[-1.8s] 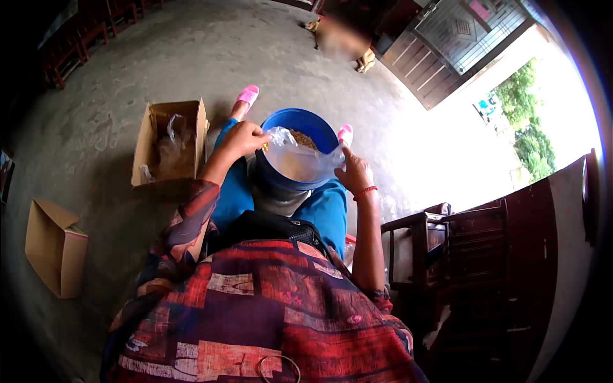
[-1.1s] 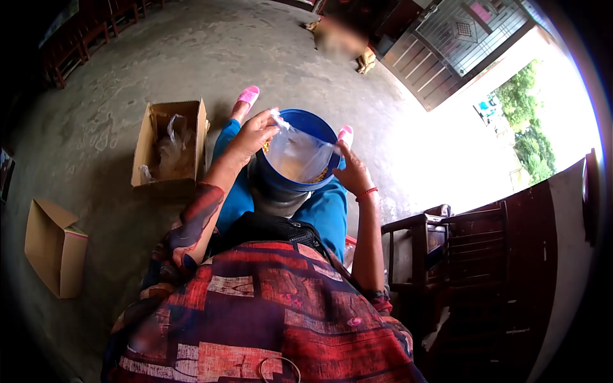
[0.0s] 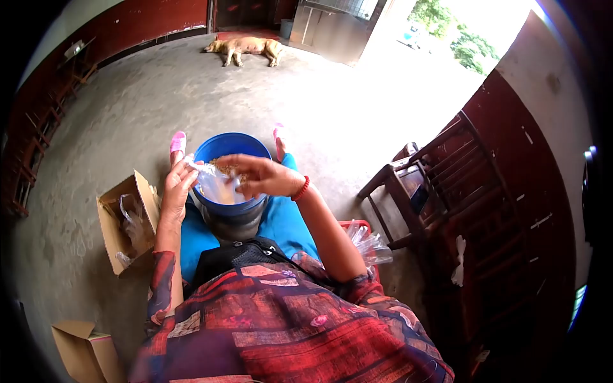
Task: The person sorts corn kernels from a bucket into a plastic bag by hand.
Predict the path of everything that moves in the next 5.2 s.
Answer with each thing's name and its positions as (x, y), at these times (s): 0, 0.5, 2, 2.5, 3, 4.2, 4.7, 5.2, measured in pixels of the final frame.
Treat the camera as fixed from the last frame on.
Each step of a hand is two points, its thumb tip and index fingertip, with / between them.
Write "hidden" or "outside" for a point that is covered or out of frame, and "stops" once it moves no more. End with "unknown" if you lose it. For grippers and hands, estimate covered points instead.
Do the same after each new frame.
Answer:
clear plastic bag of corn kernels: (218, 184) (220, 182) (228, 179) (227, 179) (237, 174) (225, 182) (228, 173) (238, 172)
left hand: (196, 172)/(194, 156) (194, 169)/(192, 154) (232, 174)/(230, 168) (220, 178)/(223, 175) (236, 182)/(237, 163) (228, 173)/(230, 177) (231, 165)/(235, 163) (243, 164)/(247, 159)
right hand: (243, 190)/(226, 164) (243, 179)/(235, 145) (213, 146)/(211, 144) (251, 170)/(246, 153) (232, 180)/(229, 178) (249, 183)/(249, 183) (245, 184)/(247, 175) (223, 195)/(226, 183)

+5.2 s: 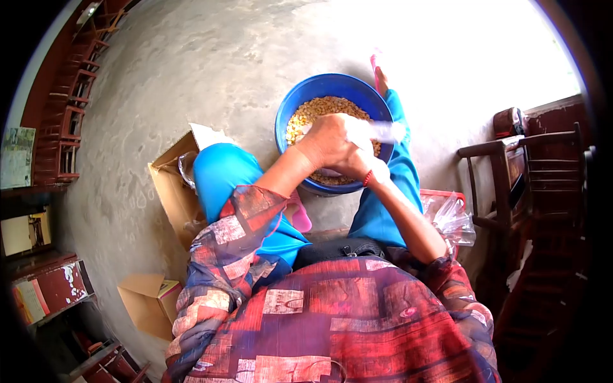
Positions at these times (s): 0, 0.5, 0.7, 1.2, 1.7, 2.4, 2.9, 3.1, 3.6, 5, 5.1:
clear plastic bag of corn kernels: (350, 144) (341, 139) (320, 142) (314, 140) (320, 139) (324, 144) (317, 130) (313, 133) (307, 136) (313, 104) (313, 108)
left hand: (364, 145)/(369, 135) (329, 151)/(332, 108) (313, 136)/(317, 120) (330, 135)/(334, 130) (328, 101)/(328, 125) (345, 123)/(347, 126) (340, 98)/(338, 104) (348, 111)/(338, 106) (357, 116)/(352, 109) (306, 80)/(321, 93) (302, 79)/(317, 98)
right hand: (325, 168)/(327, 146) (335, 138)/(330, 130) (331, 138)/(328, 120) (349, 145)/(351, 119) (372, 143)/(369, 145) (354, 139)/(355, 139) (356, 143)/(355, 141) (354, 141)/(354, 136) (348, 127)/(344, 117) (354, 139)/(350, 133) (354, 143)/(351, 139)

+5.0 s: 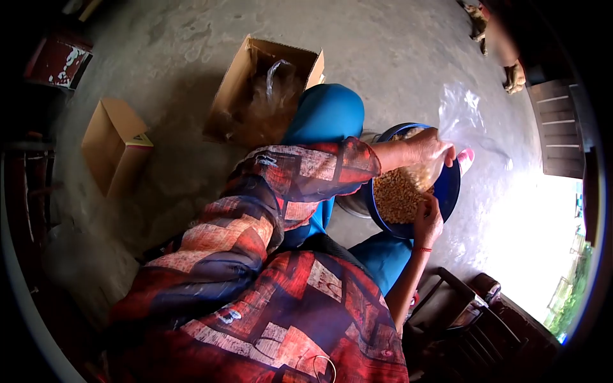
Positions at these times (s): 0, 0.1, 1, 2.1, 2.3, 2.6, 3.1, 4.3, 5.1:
clear plastic bag of corn kernels: (433, 155) (426, 156) (318, 34) (258, 91) (270, 77) (273, 86) (284, 89) (284, 89) hidden
left hand: (455, 143)/(449, 159) (448, 137)/(441, 156) outside (257, 58)/(260, 64) (265, 58)/(263, 56) (267, 77)/(259, 80) (282, 129)/(286, 124) (277, 84)/(276, 85) (330, 35)/(336, 34)
right hand: (425, 203)/(426, 195) (420, 204)/(420, 199) (423, 203)/(423, 201) (419, 203)/(419, 200) (421, 204)/(420, 202) (420, 204)/(420, 204) (419, 204)/(419, 202) (422, 206)/(422, 206) (424, 207)/(423, 207)

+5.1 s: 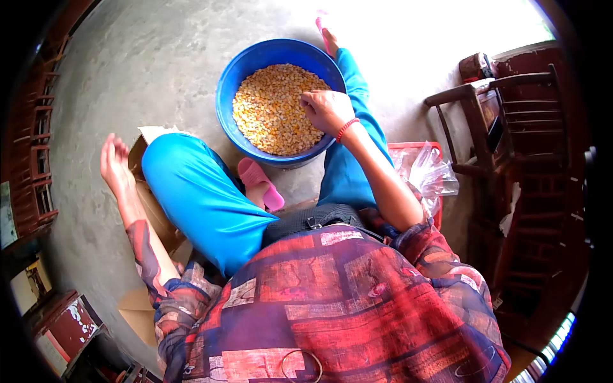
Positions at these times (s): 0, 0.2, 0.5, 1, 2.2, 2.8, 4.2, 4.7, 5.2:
clear plastic bag with yellow smiley print: hidden hidden hidden hidden (408, 170) (426, 170) (237, 99) (254, 79) (268, 94)
left hand: (110, 143)/(113, 135) (131, 67)/(141, 56) (220, 73)/(224, 68) (220, 93)/(223, 87) (219, 92)/(221, 86) (218, 92)/(221, 85) (225, 82)/(229, 78) (205, 75)/(214, 70) (219, 78)/(229, 66)
right hand: (307, 104)/(309, 105) (307, 103)/(308, 105) (308, 102)/(305, 102) (394, 149)/(395, 143) (396, 164)/(394, 167) (450, 168)/(437, 165) (227, 90)/(214, 81) (286, 96)/(285, 78) (287, 113)/(273, 92)

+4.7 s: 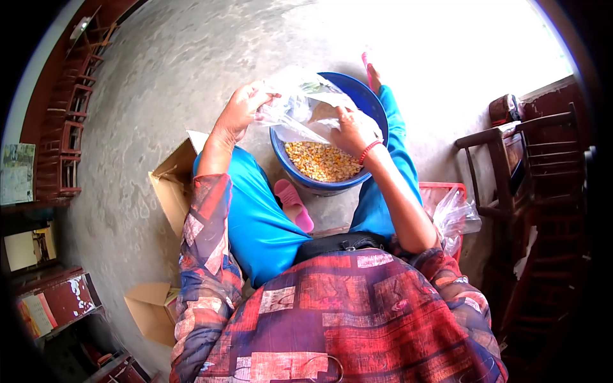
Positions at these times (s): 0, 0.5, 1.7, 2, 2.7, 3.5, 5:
clear plastic bag with yellow smiley print: (311, 107) (322, 123) (318, 146) (320, 141) (318, 143) (323, 148) (322, 154)
left hand: (270, 96)/(278, 93) (279, 101)/(290, 91) (280, 108)/(283, 97) (292, 122)/(300, 103) (288, 116)/(303, 110) (284, 128)/(304, 120) (303, 134)/(312, 132)
right hand: (336, 127)/(336, 110) (335, 143)/(325, 122) (305, 147)/(296, 127) (303, 164)/(296, 157) (332, 140)/(336, 140) (342, 140)/(341, 137) (331, 120)/(324, 109)

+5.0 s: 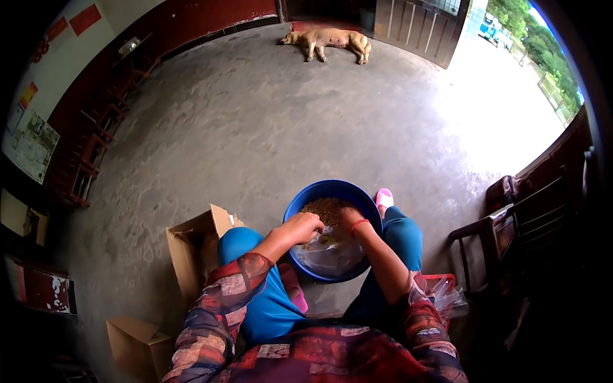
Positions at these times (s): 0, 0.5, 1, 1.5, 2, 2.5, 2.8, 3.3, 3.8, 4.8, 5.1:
left hand: (314, 232)/(322, 231) (313, 232)/(319, 230) (313, 231)/(319, 226) (310, 231)/(318, 225) (309, 216)/(322, 206) (308, 216)/(317, 211) (303, 220)/(316, 216) (303, 223)/(314, 220) (310, 231)/(318, 226) (312, 230)/(315, 224) (311, 229)/(314, 221)
right hand: (339, 219)/(334, 208) (340, 233)/(340, 227) (333, 206)/(334, 208) (314, 236)/(314, 239) (325, 254)/(317, 251) (323, 252)/(308, 239) (324, 231)/(319, 220) (329, 222)/(327, 221) (337, 223)/(336, 216) (339, 207)/(337, 206) (341, 194)/(337, 201)

